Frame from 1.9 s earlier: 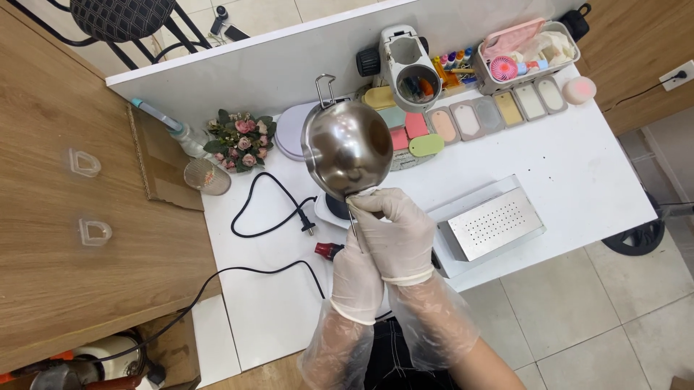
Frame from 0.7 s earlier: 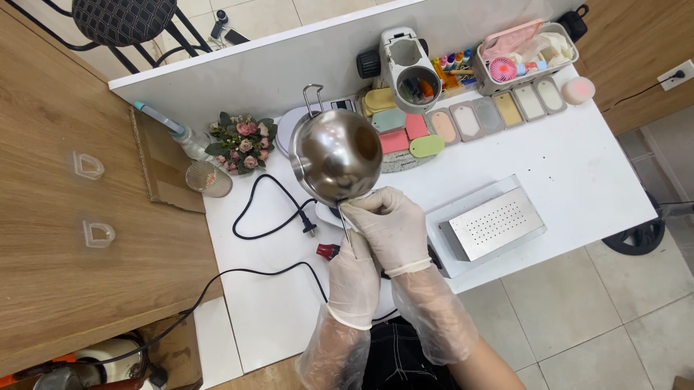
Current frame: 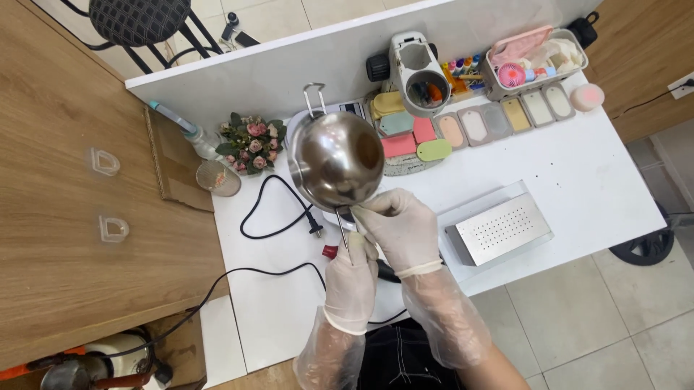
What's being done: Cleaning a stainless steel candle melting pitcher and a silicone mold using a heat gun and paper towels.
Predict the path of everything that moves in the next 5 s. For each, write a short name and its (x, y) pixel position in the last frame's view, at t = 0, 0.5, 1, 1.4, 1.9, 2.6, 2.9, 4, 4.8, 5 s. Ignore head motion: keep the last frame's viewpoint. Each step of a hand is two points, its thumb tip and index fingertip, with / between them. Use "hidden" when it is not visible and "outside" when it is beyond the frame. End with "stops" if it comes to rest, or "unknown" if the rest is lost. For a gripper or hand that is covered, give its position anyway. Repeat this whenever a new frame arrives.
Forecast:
stainless steel melting pitcher: (336, 160) (351, 159) (347, 160) (340, 165) (329, 171) (329, 178) (319, 172) (307, 178) (302, 174) (319, 163)
crumpled white paper towel: (359, 214) (392, 224) (401, 206) (404, 206) (390, 177) (387, 168) (378, 157) (373, 166) (429, 201) (435, 202)
left hand: (359, 235)/(366, 247) (347, 241)/(378, 270) (340, 240)/(376, 272) (328, 236)/(360, 275) (328, 239)/(354, 279) (326, 243)/(351, 284) (322, 241)/(349, 276) (308, 241)/(331, 272) (303, 236)/(313, 227) (308, 228)/(330, 222)
right hand: (354, 212)/(364, 217) (396, 206)/(404, 204) (398, 206)/(410, 198) (394, 202)/(405, 183) (381, 168)/(386, 160) (376, 173)/(383, 163) (367, 168)/(371, 160) (396, 151)/(385, 133) (435, 200)/(426, 165) (438, 200)/(435, 170)

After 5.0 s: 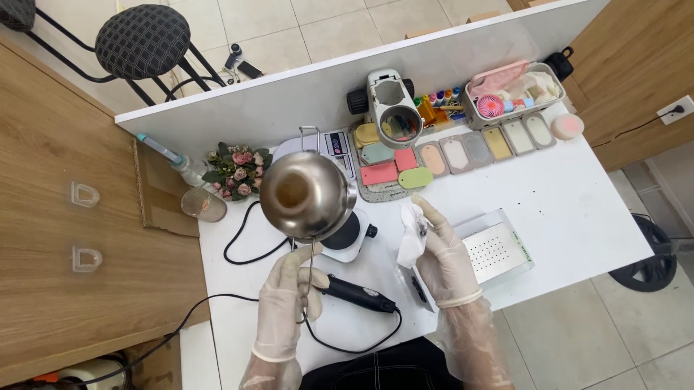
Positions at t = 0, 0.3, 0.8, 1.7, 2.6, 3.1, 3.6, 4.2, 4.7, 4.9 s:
stainless steel melting pitcher: (306, 195) (278, 187) (255, 216) (321, 259) (302, 246) (282, 244) (266, 235) (263, 222) (279, 230) (275, 225)
crumpled white paper towel: (411, 234) (403, 231) (373, 273) stops
black heat gun with red nozzle: (352, 292) (352, 292) (352, 292) (352, 292) (352, 292) (338, 295) (345, 294) (363, 290) (377, 321) (373, 321)
left hand: (293, 258)/(317, 251) (304, 255)/(332, 247) (276, 275)/(294, 265) (277, 301)/(290, 290) (281, 288)/(272, 303) (280, 299)/(279, 333) (279, 282)/(280, 314) (257, 272)/(265, 293) (233, 251)/(227, 275) (231, 239)/(221, 268)
right hand: (420, 230)/(418, 200) (415, 227)/(413, 201) (380, 271)/(373, 264) (367, 198)/(351, 188) (388, 241)/(381, 253) (352, 309)/(353, 278) (351, 313)/(354, 295) (399, 340)/(366, 274) (436, 375)/(390, 288) (430, 375)/(390, 297)

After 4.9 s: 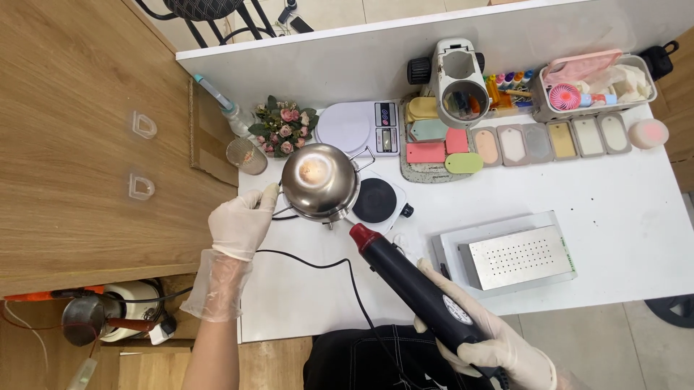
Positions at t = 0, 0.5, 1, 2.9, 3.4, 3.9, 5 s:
stainless steel melting pitcher: (319, 182) (328, 183) (330, 185) hidden (349, 209) (345, 170) (368, 189)
black heat gun with red nozzle: (418, 292) (414, 283) (402, 281) hidden hidden (421, 284) (432, 387)
left hand: (275, 187)/(261, 214) (282, 188)/(269, 210) (288, 197)/(281, 222) (340, 207)/(338, 207) (301, 217)/(295, 217) (298, 193)/(296, 206) (317, 193)/(303, 214)
right hand: (465, 356)/(427, 273) (445, 302)/(417, 256) (434, 304)/(413, 253) unknown

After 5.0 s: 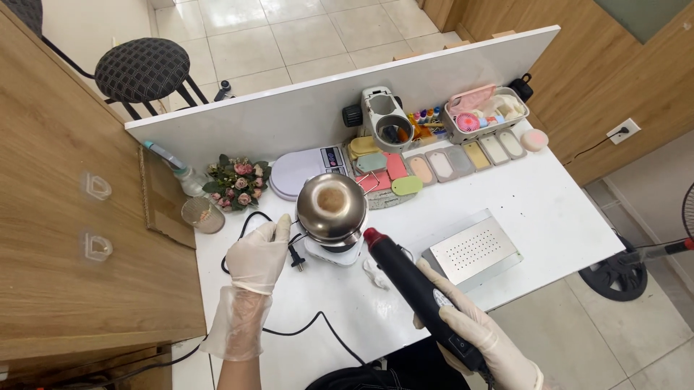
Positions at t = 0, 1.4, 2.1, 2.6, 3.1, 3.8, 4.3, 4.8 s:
stainless steel melting pitcher: (332, 208) (326, 217) (330, 217) (329, 218) (329, 219) (328, 223) (320, 221) (323, 241)
black heat gun with red nozzle: (420, 295) (419, 288) (398, 302) (412, 290) (394, 307) (382, 305) (395, 297) (443, 325)
left hand: (288, 219)/(276, 244) (283, 227)/(277, 252) (288, 229)/(280, 256) (287, 233)/(279, 259) (288, 233)/(280, 260) (288, 236)/(277, 265) (276, 234)/(271, 260) (284, 239)/(277, 257)
right hand: (446, 306)/(427, 268) (441, 308)/(425, 271) (422, 317)/(404, 272) (428, 304)/(414, 265) (421, 324)/(399, 277) (411, 324)/(396, 278) (422, 324)/(400, 280) (487, 345)/(447, 297)

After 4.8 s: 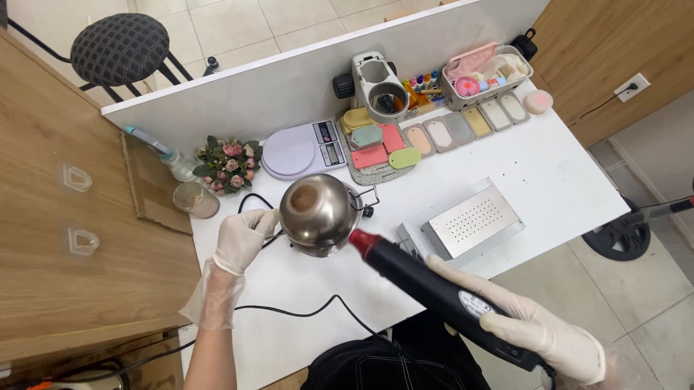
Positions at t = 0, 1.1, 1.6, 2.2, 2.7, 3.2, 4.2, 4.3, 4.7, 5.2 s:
stainless steel melting pitcher: (318, 213) (319, 228) (318, 226) (310, 232) (304, 240) (307, 241) (311, 242) (310, 244) (308, 229) (295, 213)
black heat gun with red nozzle: (439, 295) (443, 303) (435, 301) (431, 294) (441, 317) (423, 293) (416, 290) (416, 294) (409, 282) (390, 288)
left hand: (277, 213)/(272, 232) (277, 218)/(256, 239) (276, 215)/(259, 237) (265, 218)/(242, 246) (261, 224)/(242, 247) (258, 224)/(234, 253) (261, 228)/(239, 256) (260, 228)/(239, 255) (259, 228)/(250, 252) (255, 236)/(260, 265)
right hand: (484, 313)/(444, 266) (480, 318)/(446, 275) (473, 317)/(438, 269) (468, 314)/(437, 271) (477, 339)/(442, 288) (446, 323)/(422, 268) (430, 322)/(408, 268) (431, 325)/(408, 274) (422, 304)/(406, 270) (417, 331)/(394, 280)

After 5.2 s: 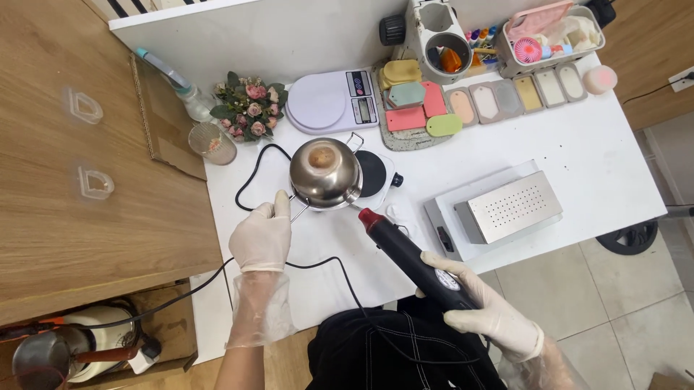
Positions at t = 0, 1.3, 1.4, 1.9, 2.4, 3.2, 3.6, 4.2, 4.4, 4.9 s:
stainless steel melting pitcher: (325, 173) (319, 167) (322, 172) (347, 169) (374, 150) (374, 125) (365, 111) (406, 92) (393, 91) (398, 91)
crumpled white paper towel: (398, 217) (398, 217) (396, 215) (402, 166) (408, 153) (413, 130) (445, 165) (433, 146) (444, 143) (443, 135)
black heat gun with red nozzle: (418, 265) (358, 239) (364, 250) stops
left hand: (282, 194)/(282, 223) (309, 208)/(291, 236) (313, 209)/(295, 237) (351, 213)/(327, 249) (382, 194)/(362, 232) (386, 173)/(375, 211) (385, 168)/(383, 201) (423, 157)/(417, 191) (413, 156)/(406, 191) (416, 155)/(407, 191)
right hand: (449, 317)/(426, 259) (372, 263)/(373, 229) (382, 243)/(386, 217) (407, 166)/(411, 148) (416, 158)/(410, 140) (423, 138)/(422, 114) (461, 155)/(456, 138) (469, 138)/(465, 119) (483, 137)/(462, 105) (470, 132)/(469, 121)

